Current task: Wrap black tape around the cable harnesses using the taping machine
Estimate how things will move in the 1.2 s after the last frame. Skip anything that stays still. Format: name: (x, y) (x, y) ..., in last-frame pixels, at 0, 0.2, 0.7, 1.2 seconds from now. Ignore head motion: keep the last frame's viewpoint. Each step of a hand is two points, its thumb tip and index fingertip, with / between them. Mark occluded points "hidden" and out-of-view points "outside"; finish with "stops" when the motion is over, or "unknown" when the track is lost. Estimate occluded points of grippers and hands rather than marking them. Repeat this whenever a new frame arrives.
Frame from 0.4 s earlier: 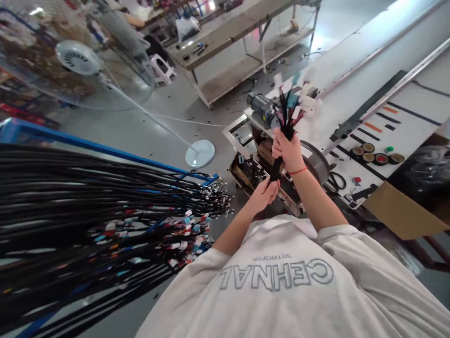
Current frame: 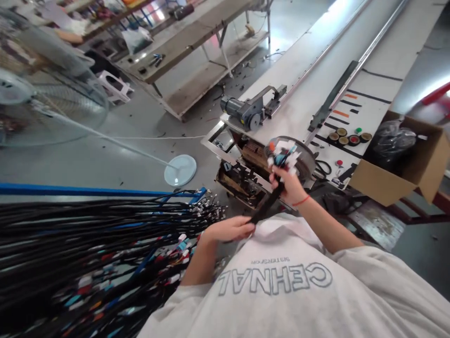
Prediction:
black cable harness with connectors: (266, 207) (253, 220) (270, 167) (268, 167)
left hand: (257, 225)/(250, 234) (240, 231)/(236, 243) (270, 168)/(271, 168) (265, 169)/(266, 168)
right hand: (273, 166)/(273, 169) (268, 181)/(268, 183) (280, 165)/(278, 163) (277, 168)/(274, 170)

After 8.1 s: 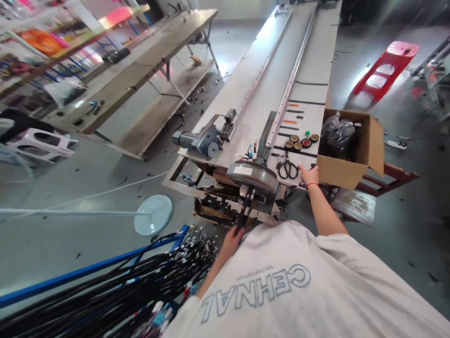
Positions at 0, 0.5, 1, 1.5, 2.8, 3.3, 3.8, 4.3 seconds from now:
black cable harness with connectors: (244, 212) (246, 202) (245, 203) (241, 215) (246, 212) (242, 213) (240, 208) (243, 211)
left hand: (246, 219)/(245, 224) (246, 201)/(246, 211) (246, 205)/(248, 213) (241, 230)/(241, 237) (247, 219)/(246, 229) (235, 236)/(232, 248) (242, 218)/(241, 228) (244, 223)/(246, 229)

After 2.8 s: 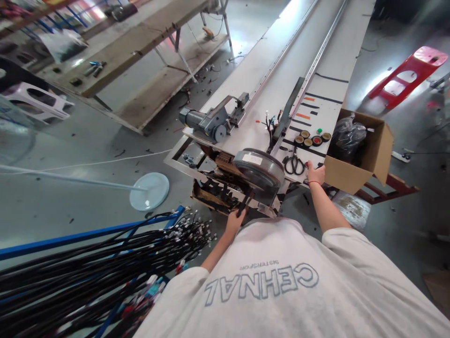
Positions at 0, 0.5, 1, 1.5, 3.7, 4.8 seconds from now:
black cable harness with connectors: (245, 202) (242, 202) (241, 197) (242, 201) (249, 182) (241, 175)
black scissors: (294, 162) (294, 162) (294, 162) (294, 162) (294, 162) (255, 191)
left hand: (246, 209)/(243, 218) (233, 223)/(229, 234) (242, 207)/(240, 216) (243, 212)/(243, 218) (247, 180)/(252, 186) (236, 172)/(228, 168)
right hand: (309, 161)/(319, 165) (309, 162)/(320, 166) (309, 162)/(319, 166) (309, 162)/(318, 166) (244, 138)/(248, 152) (247, 182)/(249, 204)

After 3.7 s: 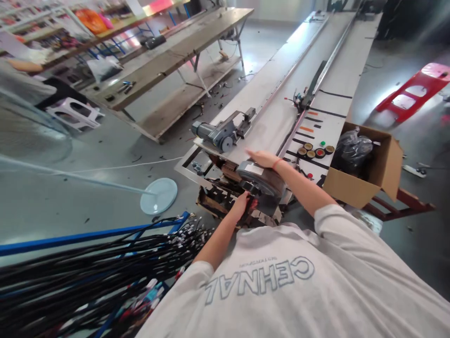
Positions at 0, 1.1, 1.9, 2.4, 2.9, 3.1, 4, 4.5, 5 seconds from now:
black cable harness with connectors: (252, 192) (244, 185) (258, 194) (258, 193) (250, 203) (248, 207) (245, 190) (249, 196) (252, 199)
black scissors: (297, 166) (255, 201) (295, 182) stops
left hand: (250, 190)/(254, 196) (239, 182)/(232, 177) (259, 191)/(262, 195) (261, 194)/(261, 198) (243, 209)/(246, 226) (241, 219)/(240, 239) (240, 191)/(244, 202) (248, 200)/(251, 207) (251, 209)/(253, 210)
right hand: (248, 150)/(251, 163) (249, 191)/(250, 214) (302, 171)/(304, 168) (312, 148)/(320, 148) (312, 150)/(320, 148) (312, 152)/(319, 149) (253, 194)/(252, 193) (251, 195)/(246, 185) (288, 176)/(292, 167)

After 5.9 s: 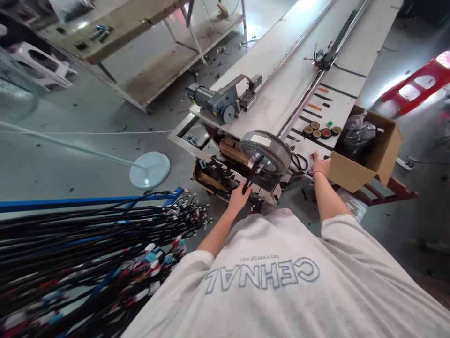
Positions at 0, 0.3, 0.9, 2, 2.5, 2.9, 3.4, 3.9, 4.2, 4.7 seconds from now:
black cable harness with connectors: (250, 177) (247, 185) (248, 177) (252, 192) (244, 185) (246, 185) (251, 173) (249, 178) (246, 185) (243, 185)
left hand: (249, 187)/(249, 190) (240, 201)/(240, 205) (246, 189)/(247, 191) (243, 209)/(248, 215) (235, 204)/(237, 199) (244, 190)/(248, 192) (248, 179)/(251, 186) (248, 187)/(249, 196) (237, 207)/(238, 212) (237, 196)/(237, 200)

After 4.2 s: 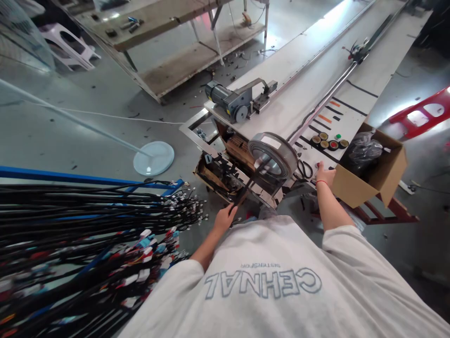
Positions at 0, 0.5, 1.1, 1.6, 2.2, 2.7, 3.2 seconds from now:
left hand: (237, 206)/(237, 211) (238, 195)/(237, 199) (242, 190)/(242, 190) (245, 199)/(250, 198) (244, 199)/(248, 201) (239, 195)/(240, 211) (240, 188)/(243, 204)

